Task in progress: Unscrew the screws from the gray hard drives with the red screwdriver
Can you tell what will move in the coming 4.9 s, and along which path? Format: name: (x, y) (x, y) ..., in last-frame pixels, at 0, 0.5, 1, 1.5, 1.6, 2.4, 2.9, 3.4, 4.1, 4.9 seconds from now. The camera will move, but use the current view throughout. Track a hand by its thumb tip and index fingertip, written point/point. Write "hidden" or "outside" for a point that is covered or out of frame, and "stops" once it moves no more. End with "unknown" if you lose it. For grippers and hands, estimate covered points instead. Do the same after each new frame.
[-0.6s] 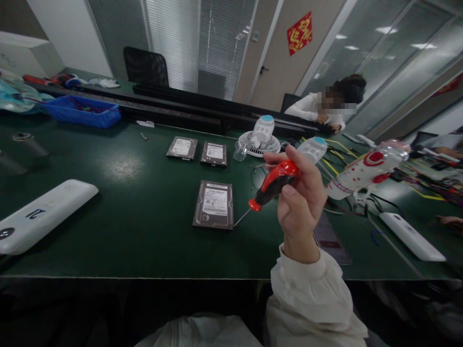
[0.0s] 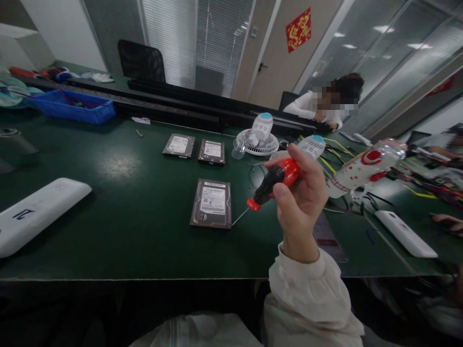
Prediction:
red and black screwdriver: (266, 187) (273, 191) (278, 190) (276, 191) (276, 189) (269, 181) (269, 184) (270, 184) (271, 183) (274, 186)
right hand: (272, 188)/(291, 149) (269, 194)/(302, 159) (273, 194)/(300, 163) (270, 188)/(299, 163) (265, 188)/(303, 160) (267, 188)/(293, 147) (257, 192)/(293, 153) (256, 191)/(298, 149) (277, 187)/(296, 154) (261, 196)/(296, 160)

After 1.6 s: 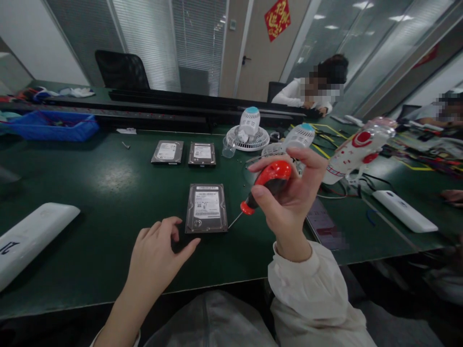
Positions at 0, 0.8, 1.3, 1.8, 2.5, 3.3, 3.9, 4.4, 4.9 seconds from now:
red and black screwdriver: (259, 191) (252, 182) (253, 185) (254, 185) (255, 184) (258, 186) stops
left hand: (195, 236)/(180, 225) (190, 233)/(189, 217) stops
right hand: (249, 190)/(282, 157) (252, 189)/(272, 144) (243, 195)/(271, 151) (242, 194)/(277, 146) (262, 188)/(276, 151) (246, 198)/(277, 157) (245, 199)/(276, 157) (265, 196)/(272, 151) (274, 185)/(273, 149)

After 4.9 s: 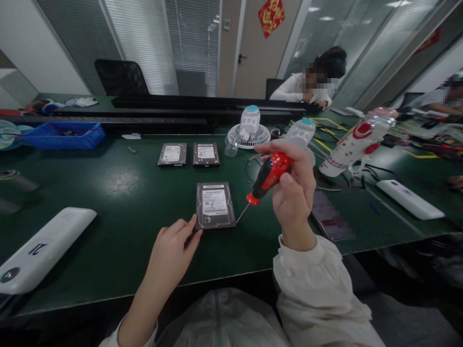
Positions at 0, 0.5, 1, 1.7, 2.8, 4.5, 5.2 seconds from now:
red and black screwdriver: (263, 182) (259, 190) (250, 189) (265, 189) (246, 211) (248, 217) (248, 217)
right hand: (278, 178)/(276, 146) (263, 178)/(265, 153) (251, 178)/(247, 156) (263, 180)/(268, 157) (237, 231)/(240, 218) (243, 183)/(249, 176) unknown

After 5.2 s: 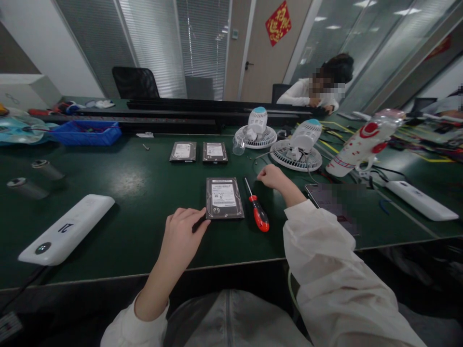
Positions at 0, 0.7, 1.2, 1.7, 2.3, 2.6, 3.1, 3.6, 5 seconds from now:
left hand: (206, 220)/(207, 211) (205, 219)/(207, 211) (206, 219)/(207, 211) (205, 219)/(207, 211) (205, 219)/(206, 211) (205, 220)/(207, 216) (205, 219)/(206, 220) stops

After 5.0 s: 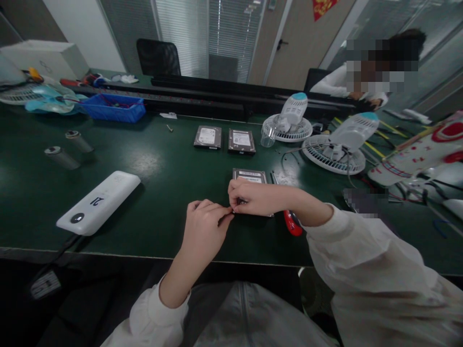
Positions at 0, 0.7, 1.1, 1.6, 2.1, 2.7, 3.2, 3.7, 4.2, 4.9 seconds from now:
red and black screwdriver: (289, 217) (289, 217) (289, 217) (289, 217) (284, 208) (329, 192) (317, 175) (285, 132) (261, 153) (259, 160)
right hand: (234, 209)/(238, 213) (233, 209)/(235, 211) (234, 208)/(236, 211) (282, 199)/(285, 200) (282, 220)/(291, 213) (342, 194)/(340, 192) unknown

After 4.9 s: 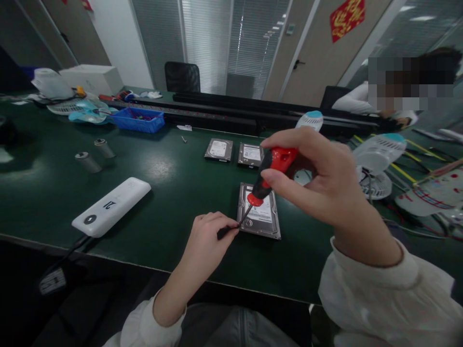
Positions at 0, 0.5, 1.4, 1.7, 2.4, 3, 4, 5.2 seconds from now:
right hand: (261, 176)/(261, 152) (262, 169)/(250, 149) (276, 169)/(252, 137) (270, 167)/(250, 140) (273, 169)/(251, 151) (265, 175)/(256, 146) (275, 170)/(245, 139) (272, 166)/(247, 135)

